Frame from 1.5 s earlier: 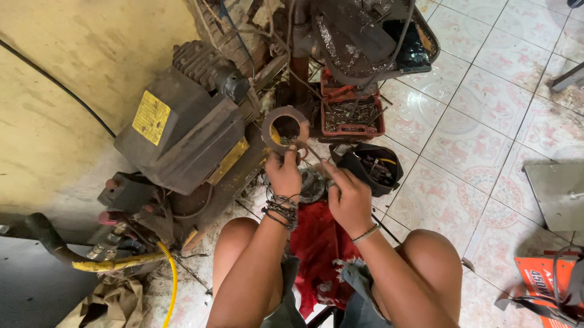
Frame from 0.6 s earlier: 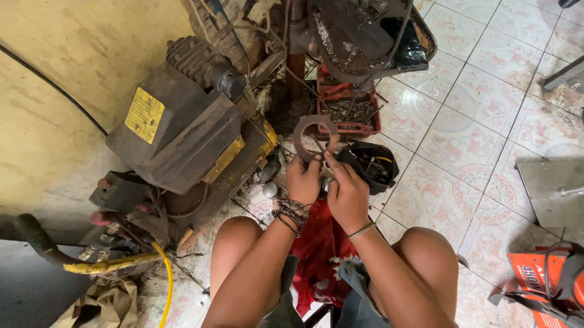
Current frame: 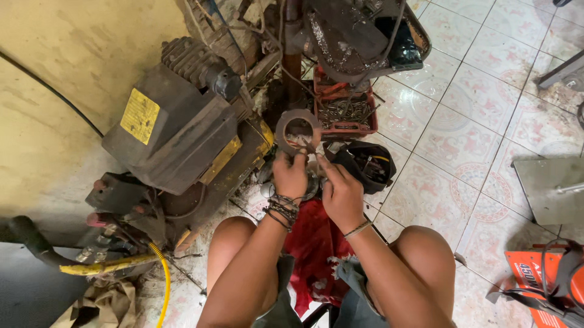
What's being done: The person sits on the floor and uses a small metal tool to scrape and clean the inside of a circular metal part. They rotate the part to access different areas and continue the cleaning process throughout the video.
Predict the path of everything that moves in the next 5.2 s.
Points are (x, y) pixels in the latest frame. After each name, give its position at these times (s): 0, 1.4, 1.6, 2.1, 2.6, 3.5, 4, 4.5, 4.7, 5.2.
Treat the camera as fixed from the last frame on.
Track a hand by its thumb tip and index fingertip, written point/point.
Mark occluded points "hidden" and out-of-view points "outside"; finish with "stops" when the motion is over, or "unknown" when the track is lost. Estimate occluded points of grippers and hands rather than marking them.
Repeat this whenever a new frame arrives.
flat rusty metal ring: (298, 132) (339, 148) (327, 152) (311, 150) (312, 152) (318, 159) (317, 159) (312, 154) stops
thin hacksaw blade: (316, 154) (406, 198) (400, 202) (386, 203) (388, 199) (391, 201) (391, 200) (397, 198) (397, 195) (396, 189)
left hand: (301, 152)/(304, 150) (320, 162)/(321, 160) (318, 168)/(317, 169) (309, 167)/(309, 172) (308, 170)/(309, 176) stops
right hand: (332, 175)/(318, 155) (372, 183)/(352, 168) (368, 190)/(346, 171) (356, 189)/(343, 172) (364, 196)/(348, 185) (361, 198)/(346, 193) (363, 198)/(350, 190) (374, 188)/(361, 175) (377, 184)/(365, 171) (371, 179)/(361, 170)

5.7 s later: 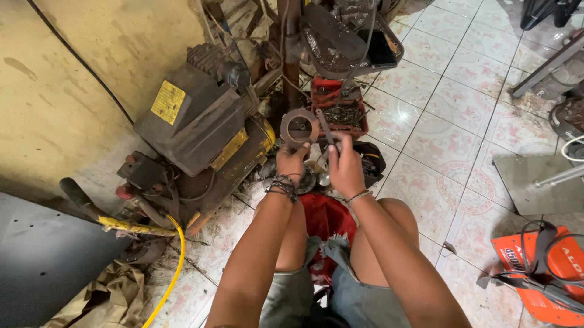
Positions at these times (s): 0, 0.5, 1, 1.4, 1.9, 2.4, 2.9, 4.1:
flat rusty metal ring: (299, 128) (304, 128) (310, 131) (300, 126) (301, 125) (300, 124) (298, 125) (312, 133)
thin hacksaw blade: (330, 138) (324, 150) (322, 150) (317, 153) (317, 154) (316, 154) (313, 154) (318, 148)
right hand: (335, 146)/(332, 136) (330, 153)/(321, 163) (326, 156)/(319, 166) (321, 157)/(316, 169) (318, 156)/(313, 166) (317, 156)/(311, 166) (318, 156)/(312, 168) (321, 152)/(315, 163)

